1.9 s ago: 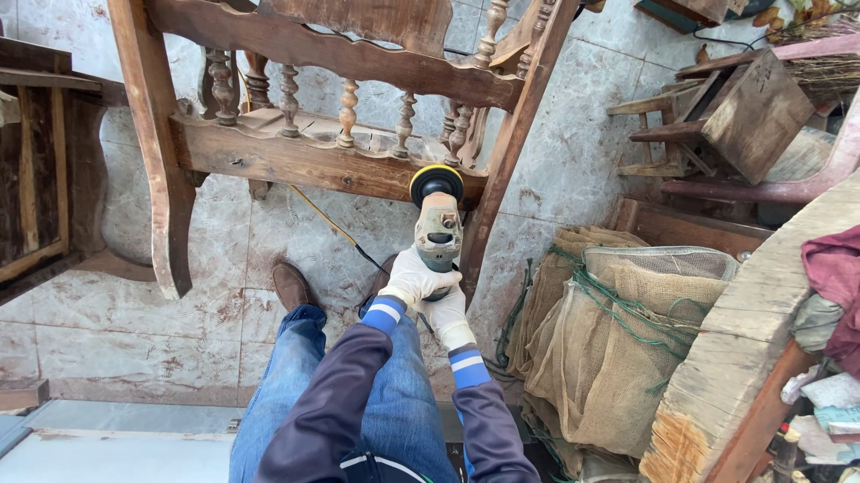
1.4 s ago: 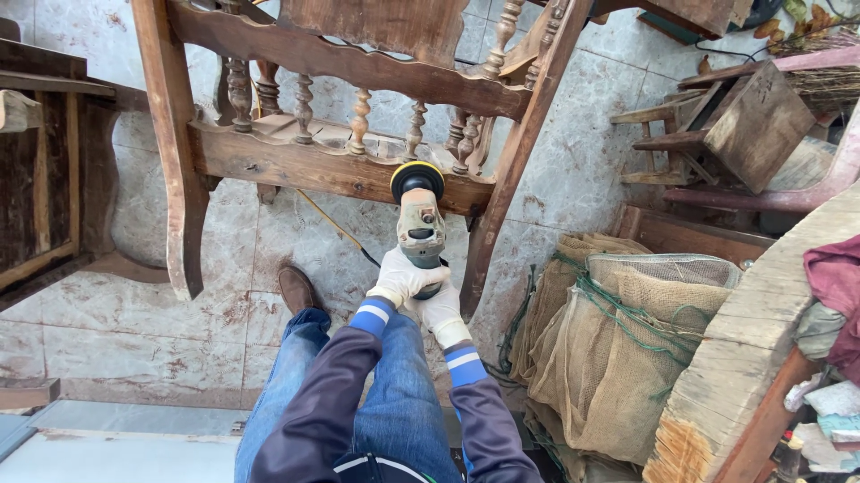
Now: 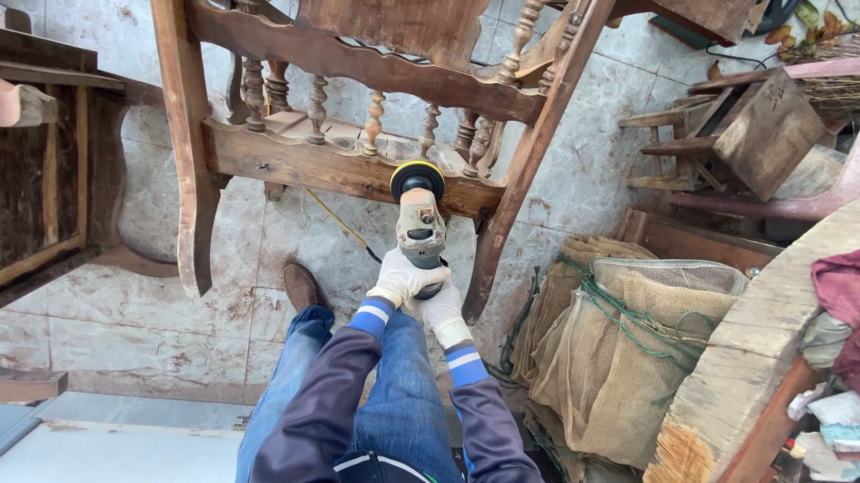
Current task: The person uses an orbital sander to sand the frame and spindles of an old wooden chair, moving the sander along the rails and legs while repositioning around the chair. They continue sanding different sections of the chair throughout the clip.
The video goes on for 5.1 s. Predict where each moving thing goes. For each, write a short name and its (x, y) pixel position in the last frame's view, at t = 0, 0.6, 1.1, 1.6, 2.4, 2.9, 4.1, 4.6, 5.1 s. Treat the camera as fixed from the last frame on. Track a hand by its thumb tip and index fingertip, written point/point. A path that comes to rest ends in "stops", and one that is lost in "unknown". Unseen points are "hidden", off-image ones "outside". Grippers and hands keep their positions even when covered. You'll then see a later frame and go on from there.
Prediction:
power sander with yellow-rimmed disc: (421, 227) (443, 230) (459, 232) (457, 235) (465, 241) (455, 246) (404, 219) (434, 224) (456, 223)
left hand: (447, 271)/(432, 253) (467, 275)/(450, 256) (477, 278)/(459, 254) (477, 281)/(459, 257) (482, 286)/(464, 252) (474, 291)/(459, 264) (426, 265)/(413, 247) (450, 268)/(437, 247) (469, 270)/(454, 242)
right hand: (403, 294)/(426, 269) (418, 298)/(439, 275) (454, 279)/(445, 267) (448, 281)/(445, 268) (431, 299)/(441, 279) (429, 304)/(438, 283) (387, 292)/(404, 270) (407, 288)/(425, 263) (438, 276)/(441, 258)

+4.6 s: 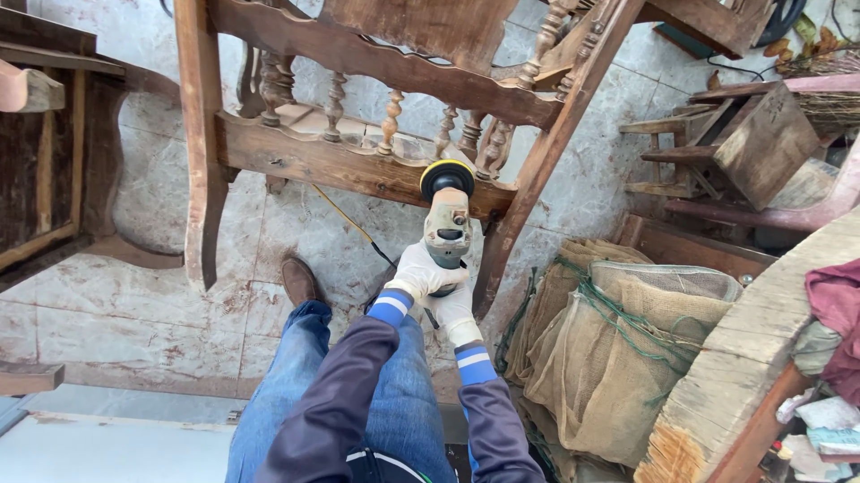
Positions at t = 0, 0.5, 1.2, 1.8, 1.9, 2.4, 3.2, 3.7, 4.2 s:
power sander with yellow-rimmed disc: (449, 225) (470, 226) (410, 203) (446, 211) (438, 209) (448, 211) (477, 220) (471, 222) (478, 227)
left hand: (467, 271)/(453, 249) (486, 273)/(469, 245) (440, 250)/(428, 234) (466, 260)/(453, 236) (461, 257)/(447, 237) (464, 259)/(447, 229) (488, 263)/(469, 231) (490, 267)/(469, 236) (490, 274)/(469, 242)
right hand: (419, 289)/(437, 264) (451, 277)/(452, 259) (396, 278)/(415, 258) (414, 279)/(433, 258) (411, 280)/(430, 258) (443, 259)/(434, 245) (447, 276)/(455, 258) (448, 280)/(455, 261) (448, 284)/(455, 266)

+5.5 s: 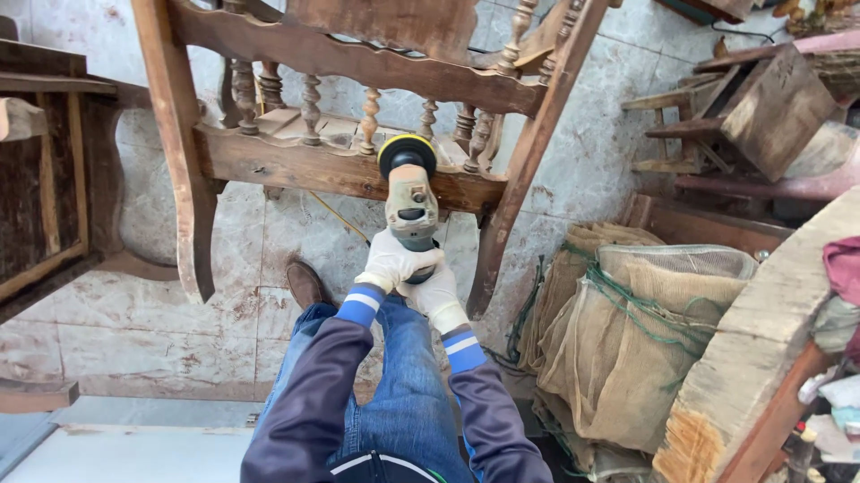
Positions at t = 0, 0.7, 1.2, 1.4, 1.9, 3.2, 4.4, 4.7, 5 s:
power sander with yellow-rimmed disc: (411, 207) (463, 234) (468, 228) (468, 237) (437, 226) (320, 201) (350, 213) (271, 202) (338, 196)
left hand: (441, 254)/(427, 236) (483, 282)/(463, 256) (486, 272)/(467, 244) (488, 279)/(467, 251) (468, 273)/(447, 255) (335, 243)/(327, 227) (340, 270)/(328, 233) (292, 250)/(290, 236) (335, 246)/(324, 219)
right hand: (394, 279)/(414, 254) (432, 297)/(445, 275) (438, 288)/(446, 268) (439, 295)/(448, 277) (418, 294)/(437, 271) (309, 272)/(341, 251) (307, 275)/(330, 254) (276, 275)/(306, 250) (311, 263)/(334, 239)

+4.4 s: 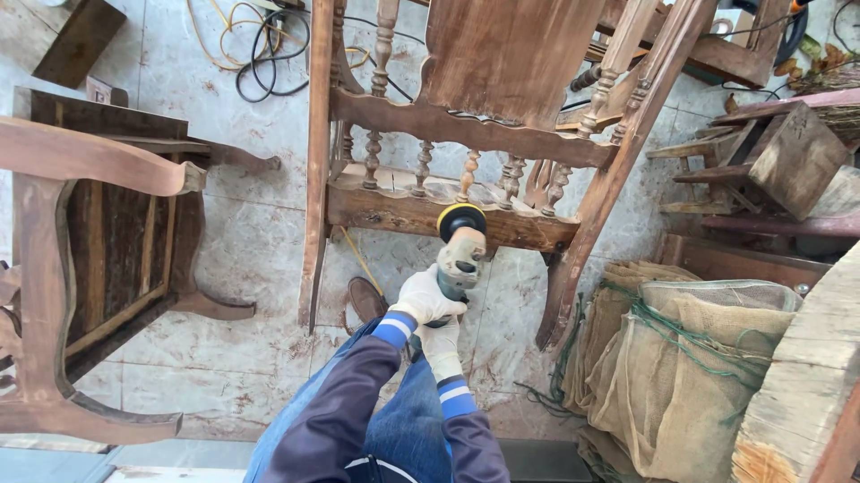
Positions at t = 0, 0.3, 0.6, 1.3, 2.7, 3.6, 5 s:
power sander with yellow-rimmed disc: (461, 259) (394, 252) (452, 244) (420, 244) (408, 266) (441, 249) (450, 257)
left hand: (465, 309)/(444, 277) (429, 293)/(417, 281) (466, 287)/(446, 265) (440, 289)/(420, 264) (440, 301)/(429, 288) (492, 252)/(471, 243) (491, 242)/(480, 242)
right hand: (422, 316)/(435, 297) (392, 318)/(414, 294) (423, 305)/(438, 283) (402, 304)/(413, 284) (409, 332)/(433, 309) (497, 283)/(503, 262) (524, 266)/(517, 242)

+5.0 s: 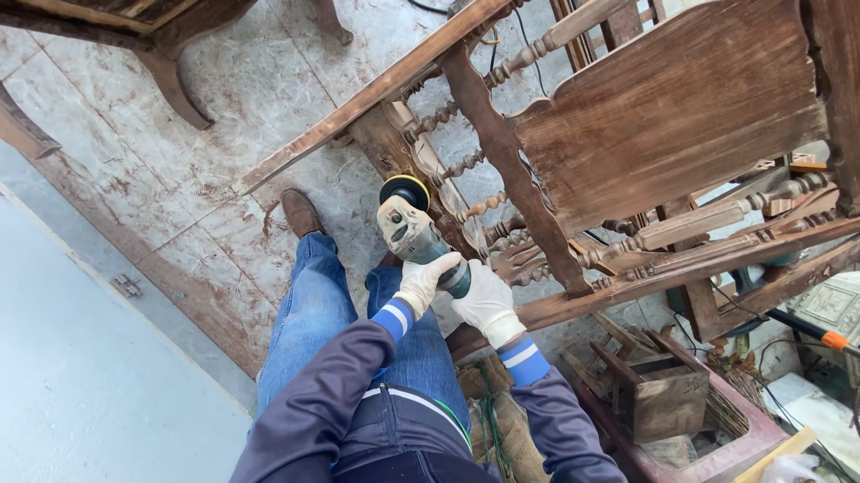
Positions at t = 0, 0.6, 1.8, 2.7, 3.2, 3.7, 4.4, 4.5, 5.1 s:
power sander with yellow-rimmed disc: (413, 235) (430, 258) (428, 245) (439, 268) (447, 274) (446, 273) (441, 243) (433, 243) (412, 229)
left hand: (452, 256)/(443, 247) (470, 288)/(460, 275) (464, 277)/(453, 262) (478, 302)/(468, 287) (485, 307)/(474, 291) (484, 307)/(470, 289) (477, 277)/(470, 263) (472, 277)/(462, 261) (449, 261)/(442, 248)
right hand: (455, 295)/(468, 274) (461, 324)/(476, 300) (453, 310)/(470, 290) (465, 336)/(482, 311) (472, 341)/(490, 317) (470, 341)/(486, 316) (459, 311)/(478, 287) (455, 309)/(472, 287) (437, 296)/(453, 275)

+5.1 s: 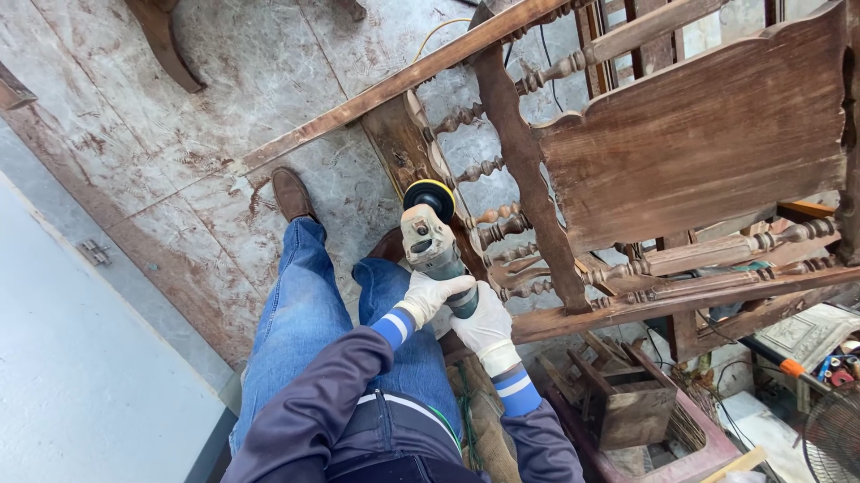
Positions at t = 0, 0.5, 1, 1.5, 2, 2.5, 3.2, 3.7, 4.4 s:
power sander with yellow-rimmed disc: (431, 244) (414, 205) (413, 190) (407, 234) (402, 230) (391, 235) (400, 234) (399, 228) (408, 239)
left hand: (470, 282)/(461, 264) (452, 242)/(444, 226) (449, 227)/(439, 208) (443, 263)/(435, 248) (436, 270)/(430, 253) (400, 286)/(397, 259) (390, 274)/(390, 247) (387, 265)/(383, 238) (391, 275)/(387, 246)
right hand: (454, 313)/(471, 292) (431, 277)/(454, 258) (430, 265)/(450, 246) (429, 297)/(452, 278) (415, 295)/(436, 277) (358, 294)/(393, 283) (336, 246)/(365, 253) (328, 238)/(358, 246) (358, 244)/(366, 234)

